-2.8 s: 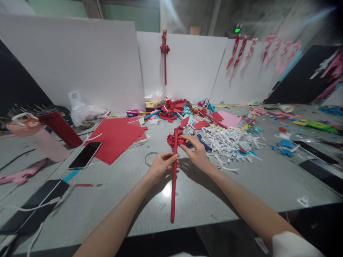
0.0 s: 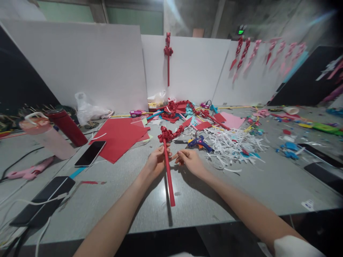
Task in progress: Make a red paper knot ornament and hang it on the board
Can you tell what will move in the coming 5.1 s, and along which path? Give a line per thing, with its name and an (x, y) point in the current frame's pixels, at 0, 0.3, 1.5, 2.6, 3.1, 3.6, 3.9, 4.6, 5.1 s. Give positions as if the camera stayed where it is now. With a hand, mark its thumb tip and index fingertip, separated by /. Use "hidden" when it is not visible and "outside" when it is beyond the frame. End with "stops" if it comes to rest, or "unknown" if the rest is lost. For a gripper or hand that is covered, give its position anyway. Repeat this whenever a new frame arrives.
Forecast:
red paper knot ornament on a stick: (167, 156) (164, 155) (178, 146) (175, 145) (176, 143) (173, 110) (172, 88) (168, 116) (167, 116)
left hand: (168, 149)/(169, 145) (166, 150)/(167, 145) (158, 144)/(167, 136) (148, 140)/(163, 137) (153, 144)/(161, 142) (155, 147)/(159, 144) stops
right hand: (177, 151)/(176, 160) (174, 154)/(176, 169) (175, 154)/(178, 159) (175, 156)/(176, 160) (175, 150)/(176, 155) (174, 118)/(176, 124) (170, 96)/(173, 103) (168, 126)/(169, 129) (172, 126)/(172, 127)

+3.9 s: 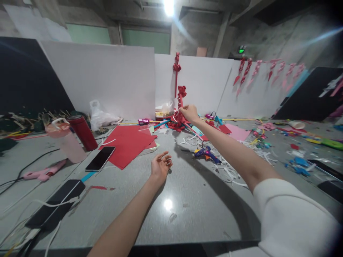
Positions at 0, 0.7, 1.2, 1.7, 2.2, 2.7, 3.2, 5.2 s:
red paper knot ornament on a stick: (182, 101) (176, 126) (175, 126) (182, 121) (188, 94) (186, 80) (167, 79) (139, 47)
left hand: (163, 155)/(167, 153) (165, 156)/(168, 154) (166, 156)/(168, 155) (166, 157)/(168, 155) (166, 157)/(168, 155) (173, 159)/(173, 158) (186, 175)/(187, 173) (189, 180)/(191, 179)
right hand: (180, 107)/(182, 114) (175, 135)/(176, 138) (179, 136)/(179, 136) (194, 135)/(191, 132) (208, 115)/(203, 112) (210, 96)/(206, 94) (205, 86)/(200, 87) (141, 58)/(138, 58)

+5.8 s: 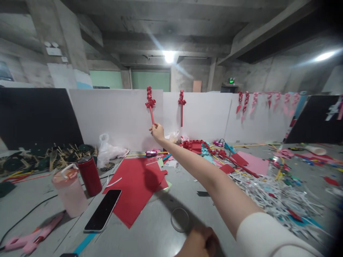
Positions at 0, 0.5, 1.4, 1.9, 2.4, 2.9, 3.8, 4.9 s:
blue hot glue gun: (225, 194) (225, 194) (225, 194) (225, 194) (227, 196) (237, 180) (228, 185) (222, 172)
red paper sheet: (135, 187) (135, 187) (135, 187) (135, 187) (135, 187) (135, 187) (135, 187) (140, 181)
yellow utility knife: (205, 193) (205, 193) (205, 193) (205, 193) (205, 193) (205, 193) (205, 193) (215, 180)
left hand: (215, 247)/(221, 247) (212, 246)/(221, 249) (200, 233)/(205, 227) (158, 203)/(161, 199) (160, 205)/(162, 201) (160, 205)/(162, 201) (157, 202)/(160, 198) (146, 198)/(142, 198)
right hand: (153, 126)/(152, 124) (148, 157)/(149, 161) (208, 231)/(197, 218) (209, 228)/(200, 222) (239, 207)/(239, 206) (243, 194)/(243, 195) (230, 198)/(228, 200) (224, 182)/(223, 183)

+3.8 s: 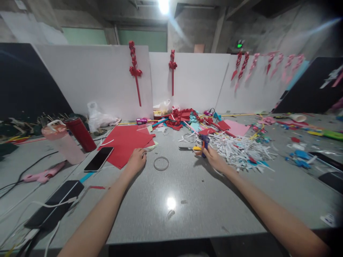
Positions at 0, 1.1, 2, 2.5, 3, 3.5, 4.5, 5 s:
blue hot glue gun: (205, 141) (204, 134) (206, 133) (204, 134) (201, 135) (204, 134) (199, 140) (200, 140)
yellow utility knife: (191, 148) (195, 139) (197, 140) (197, 140) (197, 140) (197, 140) hidden hidden
left hand: (143, 154)/(147, 152) (135, 152)/(132, 153) (124, 146)/(124, 149) (133, 149)/(130, 152) (137, 153)/(133, 152) (136, 152)/(133, 151) (136, 152)/(133, 151) (131, 149)/(130, 150)
right hand: (203, 148)/(201, 151) (202, 139)/(202, 141) (204, 139)/(203, 142) (204, 140)/(203, 142) (202, 142)/(202, 140) (206, 140)/(209, 138) (203, 143)/(206, 141) (204, 144)/(206, 140)

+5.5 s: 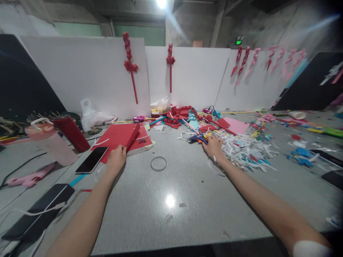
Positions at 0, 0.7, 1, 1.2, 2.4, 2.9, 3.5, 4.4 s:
red paper sheet: (123, 138) (124, 139) (122, 139) (123, 139) (122, 139) (122, 139) (120, 131) (123, 142)
left hand: (125, 148)/(125, 150) (127, 149)/(125, 151) (129, 150)/(127, 152) (130, 150)/(128, 152) (131, 152)/(128, 151) (128, 151)/(128, 151) (118, 143)/(117, 143) (136, 149)/(133, 151)

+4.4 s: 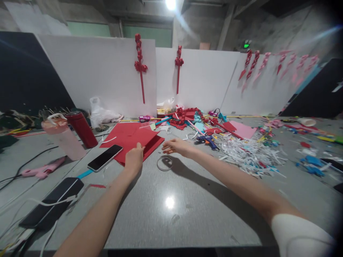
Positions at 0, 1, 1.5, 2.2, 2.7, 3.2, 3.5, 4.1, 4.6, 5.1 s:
red paper sheet: (131, 140) (124, 139) (147, 138) (185, 171) (185, 177) (181, 177) (198, 174) (154, 93) (143, 133) (145, 134)
red paper sheet: (145, 147) (131, 146) (148, 142) (183, 174) (183, 179) (179, 180) (169, 174) (186, 187) (179, 170) (173, 166)
left hand: (143, 148)/(140, 149) (145, 152)/(146, 148) (136, 147)/(135, 144) (149, 155)/(150, 149) (155, 143)/(157, 141) (197, 210)/(194, 168) (193, 190)/(189, 169) (197, 216)/(209, 201) (193, 198)/(197, 184) (183, 181)/(184, 181)

